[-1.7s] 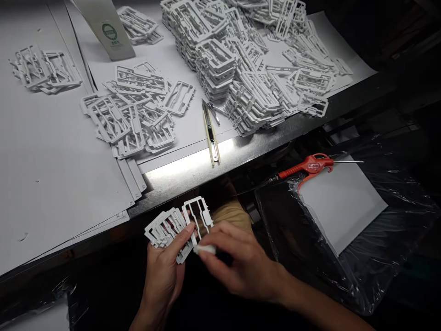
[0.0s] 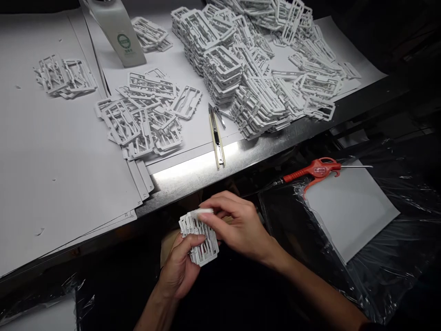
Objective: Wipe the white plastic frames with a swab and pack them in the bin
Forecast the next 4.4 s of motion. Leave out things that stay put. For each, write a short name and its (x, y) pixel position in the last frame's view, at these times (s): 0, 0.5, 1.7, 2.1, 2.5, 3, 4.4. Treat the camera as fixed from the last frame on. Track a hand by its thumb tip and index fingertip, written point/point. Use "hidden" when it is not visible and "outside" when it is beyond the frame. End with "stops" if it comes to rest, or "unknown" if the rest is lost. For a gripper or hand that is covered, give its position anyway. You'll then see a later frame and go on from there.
white swab: (203, 212) (215, 219) (212, 243) (208, 242) (207, 238) (200, 241) (206, 232)
stack of white plastic frames: (198, 236) (195, 232) (192, 227) (191, 228) (188, 228) (187, 226) (192, 228)
left hand: (203, 232)/(203, 211) (197, 232)/(199, 208) (179, 215)/(200, 205) (187, 217)/(199, 206) (185, 219)/(195, 205) (186, 218)/(194, 204) (181, 214)/(199, 206)
right hand: (208, 215)/(203, 208) (214, 224)/(208, 221) (213, 247)/(206, 241) (207, 250)/(201, 246) (204, 245)/(199, 241) (204, 245)/(198, 241) (205, 238)/(198, 235)

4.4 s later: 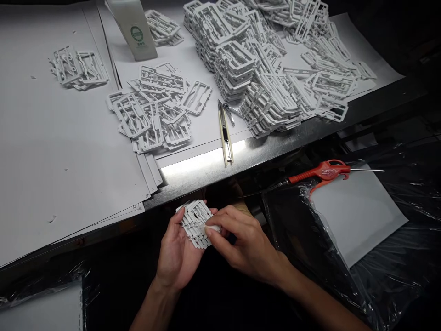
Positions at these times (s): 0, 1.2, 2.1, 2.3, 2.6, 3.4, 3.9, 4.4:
white swab: (212, 228) hidden (181, 193) (217, 230) (234, 221) (224, 249) (219, 252) (230, 213)
stack of white plastic frames: (197, 223) (185, 233) (152, 244) (163, 239) (180, 235) (185, 229) (184, 230) (184, 232)
white plastic frame: (132, 116) (132, 116) (166, 203) (202, 234) (212, 228) (213, 222) (211, 223) (211, 226)
left hand: (186, 209)/(204, 202) (189, 224)/(191, 207) (162, 233)/(167, 214) (184, 231)/(186, 220) (203, 225)/(201, 219) (206, 218)/(202, 215) stops
right hand: (210, 233)/(203, 230) (139, 121)/(146, 126) (147, 174)/(170, 176) (196, 215)/(207, 217) (229, 207)/(225, 208) (229, 252)/(220, 246) (227, 253)/(217, 246) (231, 217)/(225, 211)

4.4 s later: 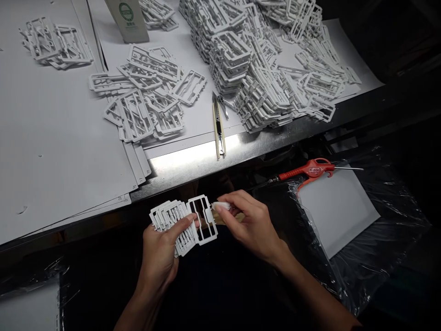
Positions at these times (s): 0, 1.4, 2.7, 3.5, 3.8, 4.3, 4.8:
white swab: (221, 206) (221, 229) (187, 208) (214, 234) (218, 226) (214, 231) (213, 258)
stack of white plastic frames: (173, 225) (173, 227) (193, 233) (183, 222) (183, 223) (181, 223) (186, 235)
left hand: (196, 213)/(192, 210) (197, 216)/(195, 217) (195, 228)/(197, 205) (183, 217)/(192, 201) (184, 219)/(191, 201) (190, 223)/(188, 200) (190, 242)/(201, 212)
right hand: (222, 209)/(216, 204) (213, 220)/(216, 227) (189, 208)/(187, 205) (209, 238)/(204, 233) (215, 229)/(210, 225) (214, 232)/(212, 234) (197, 251)/(203, 246)

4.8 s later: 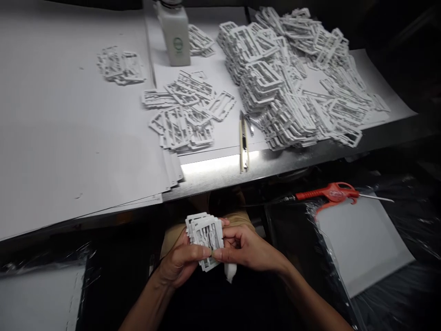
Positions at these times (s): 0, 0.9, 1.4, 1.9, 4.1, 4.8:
white swab: (230, 270) (122, 326) (151, 288) (158, 279) (157, 278) (161, 274)
stack of white plastic frames: (205, 241) outside outside outside hidden outside
left hand: (210, 249)/(221, 221) outside outside outside unknown
right hand: (215, 260)/(220, 256) (99, 318)/(113, 290) (128, 283)/(148, 258) (137, 274)/(154, 252) (135, 276)/(154, 251) (139, 274)/(158, 249)

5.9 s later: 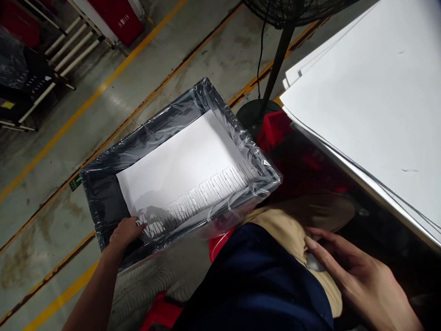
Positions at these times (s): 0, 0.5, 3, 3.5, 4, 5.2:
white swab: (314, 263) (315, 264) hidden hidden hidden outside

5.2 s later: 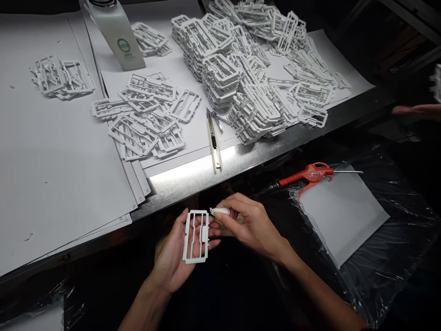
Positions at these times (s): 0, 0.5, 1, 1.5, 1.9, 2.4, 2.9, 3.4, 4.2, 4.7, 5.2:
white swab: (220, 211) (214, 249) (220, 238) (221, 241) (214, 219) (218, 209) (226, 227) (217, 261) (215, 255) (209, 213) (221, 212)
left hand: (194, 214)/(212, 218) (189, 210)/(207, 210) (188, 211)/(206, 211) (187, 209)/(206, 208) (189, 212)/(203, 211) (189, 212)/(207, 209) (188, 212)/(207, 210) (190, 212)/(207, 209) (200, 217)/(209, 209) (196, 216)/(210, 219) (196, 215)/(214, 217)
right hand: (221, 213)/(216, 214) (216, 253)/(208, 250) (218, 243)/(208, 237) (222, 246)/(218, 244) (214, 223)/(208, 219) (217, 212)/(214, 209) (222, 226)/(222, 229) (213, 258)/(214, 256) (212, 259)/(210, 258) (209, 216)/(203, 213) (222, 213)/(218, 213)

